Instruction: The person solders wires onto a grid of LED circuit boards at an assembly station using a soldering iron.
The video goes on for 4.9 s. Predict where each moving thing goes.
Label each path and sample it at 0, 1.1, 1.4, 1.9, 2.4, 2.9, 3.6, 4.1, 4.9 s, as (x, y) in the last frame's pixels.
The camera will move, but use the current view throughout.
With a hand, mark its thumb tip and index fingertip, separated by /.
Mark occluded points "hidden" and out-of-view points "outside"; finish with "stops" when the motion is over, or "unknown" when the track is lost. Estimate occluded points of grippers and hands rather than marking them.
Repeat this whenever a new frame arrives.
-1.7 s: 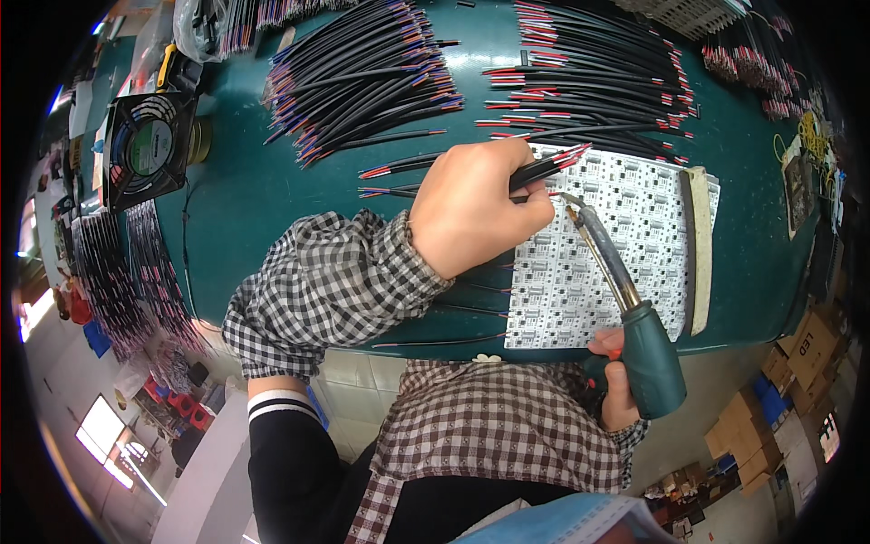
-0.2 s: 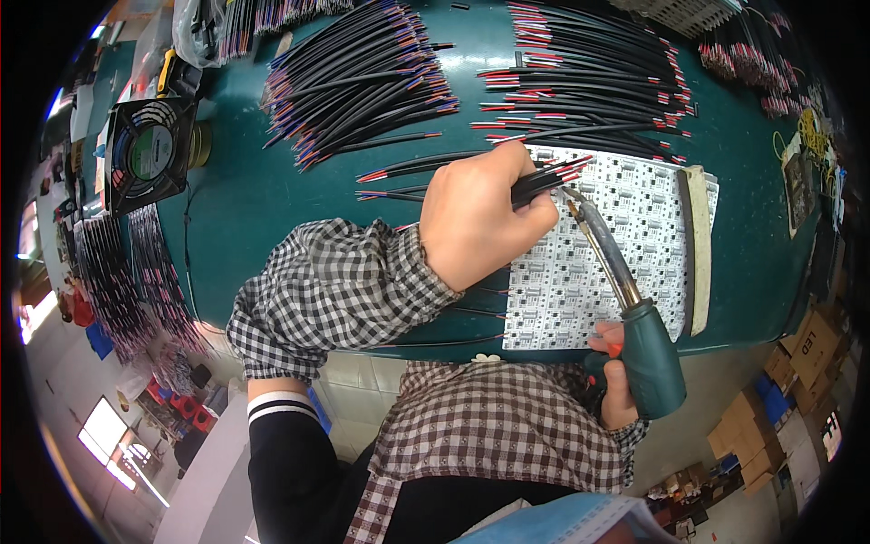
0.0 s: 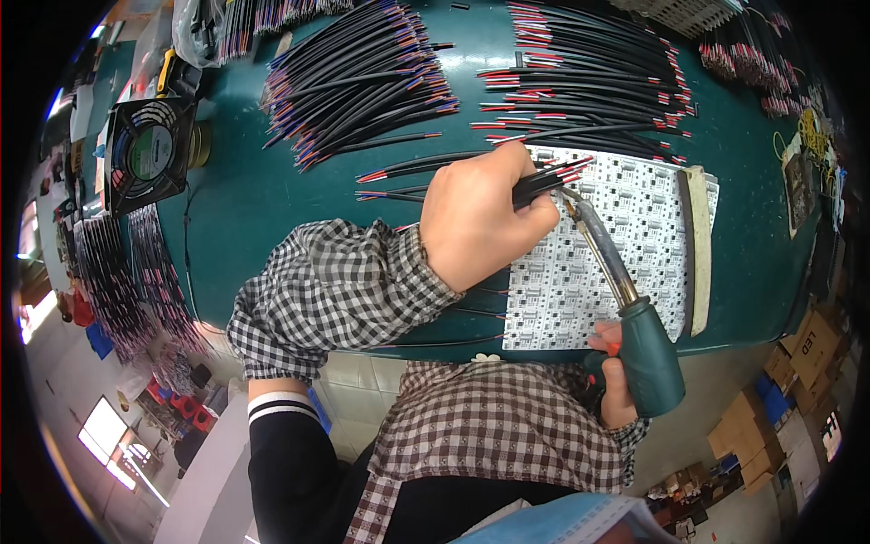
green soldering gun: (639, 332) (652, 338) (668, 346) (641, 352) (633, 353) (624, 349) (630, 352) (627, 348) (621, 350)
handful of black wires with red tips: (536, 184) (534, 179) (479, 259) (515, 191) (528, 195) (531, 198) stops
left hand: (539, 195)/(516, 190) (542, 192)/(522, 179) (445, 219)/(497, 212) (529, 219)/(515, 185) (530, 218)/(515, 198) (534, 220)/(517, 201) (531, 219)/(516, 202) (533, 220)/(513, 208) (532, 222)/(513, 208)
right hand: (589, 362)/(627, 313) (605, 364)/(619, 330) (637, 379)/(641, 335) (600, 384)/(635, 328) (593, 381)/(620, 333) (571, 377)/(598, 339) (588, 376)/(598, 344) (581, 372)/(596, 348) (574, 375)/(592, 345)

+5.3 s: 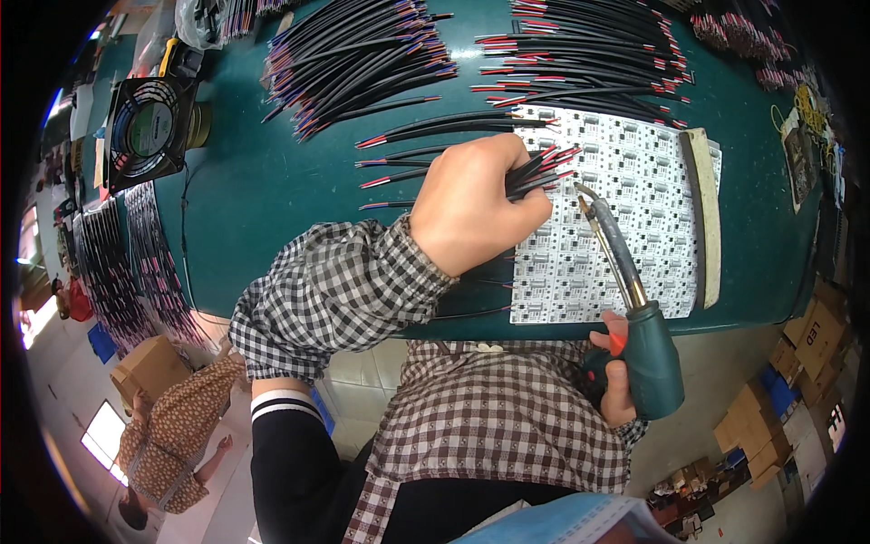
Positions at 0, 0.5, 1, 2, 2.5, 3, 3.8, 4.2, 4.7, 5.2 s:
green soldering gun: (644, 332) (641, 329) (637, 325) (640, 324) (635, 321) (660, 333) (655, 343) (640, 343) (628, 341) (625, 339)
handful of black wires with red tips: (527, 173) (527, 171) (525, 170) (528, 174) (529, 172) (527, 172) (505, 181) (506, 183) stops
left hand: (531, 194)/(511, 181) (532, 189)/(511, 178) (530, 190)/(511, 175) (535, 188)/(514, 181) (534, 187)/(509, 181) (538, 186)/(511, 174) (515, 210)/(497, 182) (515, 205)/(496, 184) (514, 211)/(498, 193) (514, 211)/(500, 195)
right hand: (604, 357)/(612, 326) (595, 358)/(610, 326) (587, 356)/(602, 329) (592, 357)/(612, 317) (583, 357)/(600, 322) (612, 364)/(637, 311) (628, 375)/(634, 319) (594, 374)/(620, 327) (576, 371)/(607, 328) (575, 368)/(609, 323)

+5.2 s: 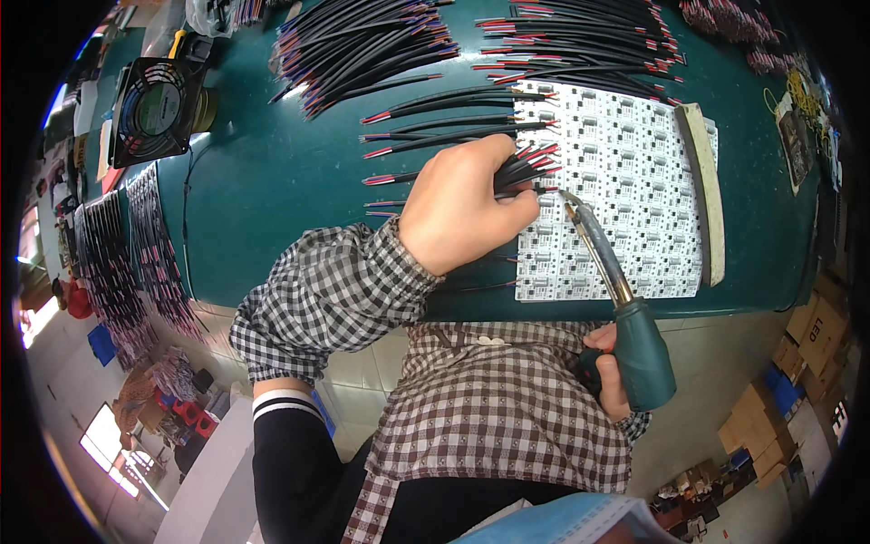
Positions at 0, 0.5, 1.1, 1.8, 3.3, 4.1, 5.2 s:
green soldering gun: (633, 329) (642, 332) (637, 329) (636, 329) (633, 323) (661, 343) (643, 344)
handful of black wires with red tips: (514, 171) (515, 173) (515, 174) hidden (521, 191) (512, 202) (516, 184)
right hand: (582, 360)/(616, 314) (585, 364)/(616, 312) (590, 361)/(620, 312) (580, 362)/(614, 311) (594, 353)/(597, 326) (618, 373)/(639, 318) (596, 378)/(625, 328)

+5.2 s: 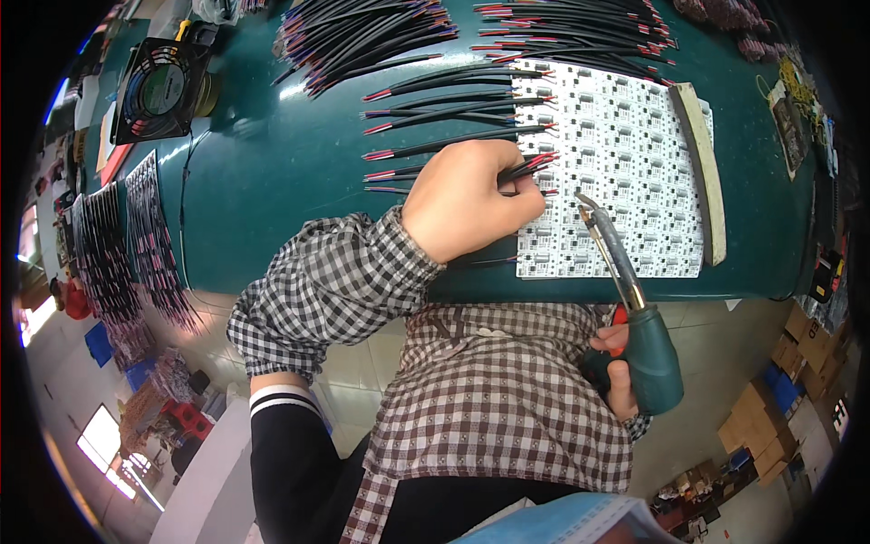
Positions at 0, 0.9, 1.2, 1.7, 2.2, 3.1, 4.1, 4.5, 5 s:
green soldering gun: (646, 333) (635, 334) (633, 333) (640, 335) (636, 331) (636, 328) (668, 323) (643, 328) (637, 327)
handful of black wires with red tips: (518, 171) (519, 177) (519, 177) (519, 177) (520, 178) (523, 174) (523, 193) (526, 194) (525, 184)
right hand: (600, 368)/(627, 318) (601, 361)/(602, 334) (596, 360)/(599, 340) (596, 366)/(622, 316) (606, 362)/(606, 326) (588, 360)/(618, 312) (618, 362)/(651, 310) (598, 365)/(623, 313) (587, 361)/(616, 311)

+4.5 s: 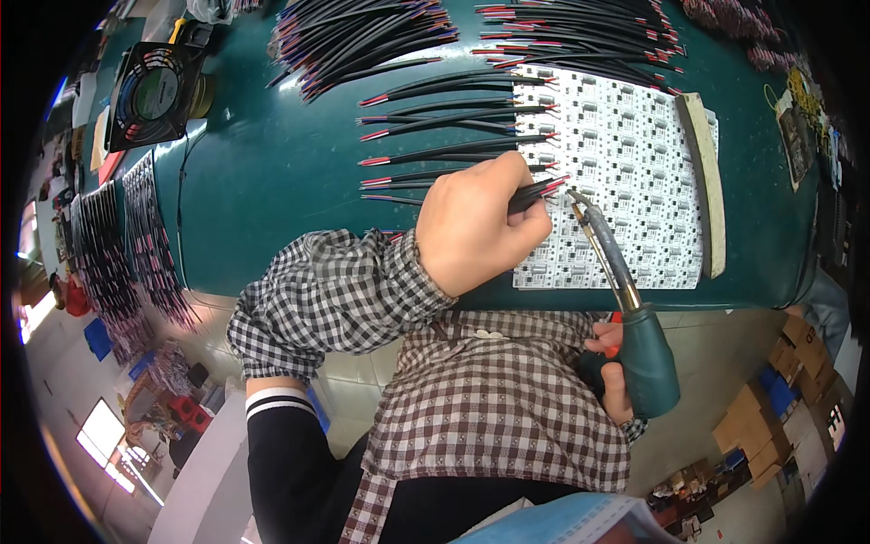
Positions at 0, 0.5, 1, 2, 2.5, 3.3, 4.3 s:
right hand: (595, 367)/(621, 316) (584, 363)/(614, 314) (570, 366)/(598, 322) (605, 362)/(640, 306) (591, 371)/(620, 320) (587, 364)/(616, 315) (588, 363)/(604, 328)

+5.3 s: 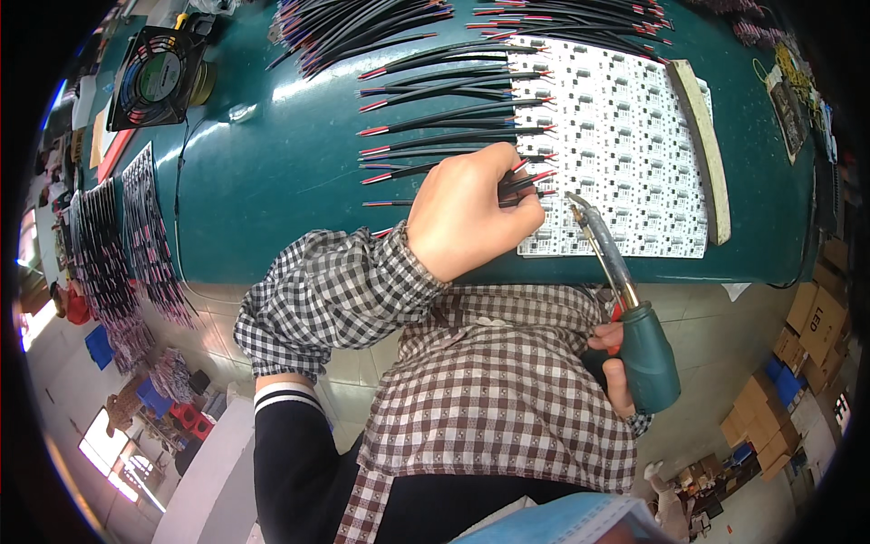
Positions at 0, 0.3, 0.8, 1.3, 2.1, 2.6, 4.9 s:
green soldering gun: (640, 332) (642, 331) (643, 323) (637, 322) (650, 328) (647, 328) (749, 501)
right hand: (594, 368)/(622, 314) (601, 362)/(631, 307) (594, 358)/(621, 306) (591, 354)/(619, 306) (605, 362)/(632, 310) (604, 363)/(632, 306) (762, 529)/(780, 492)

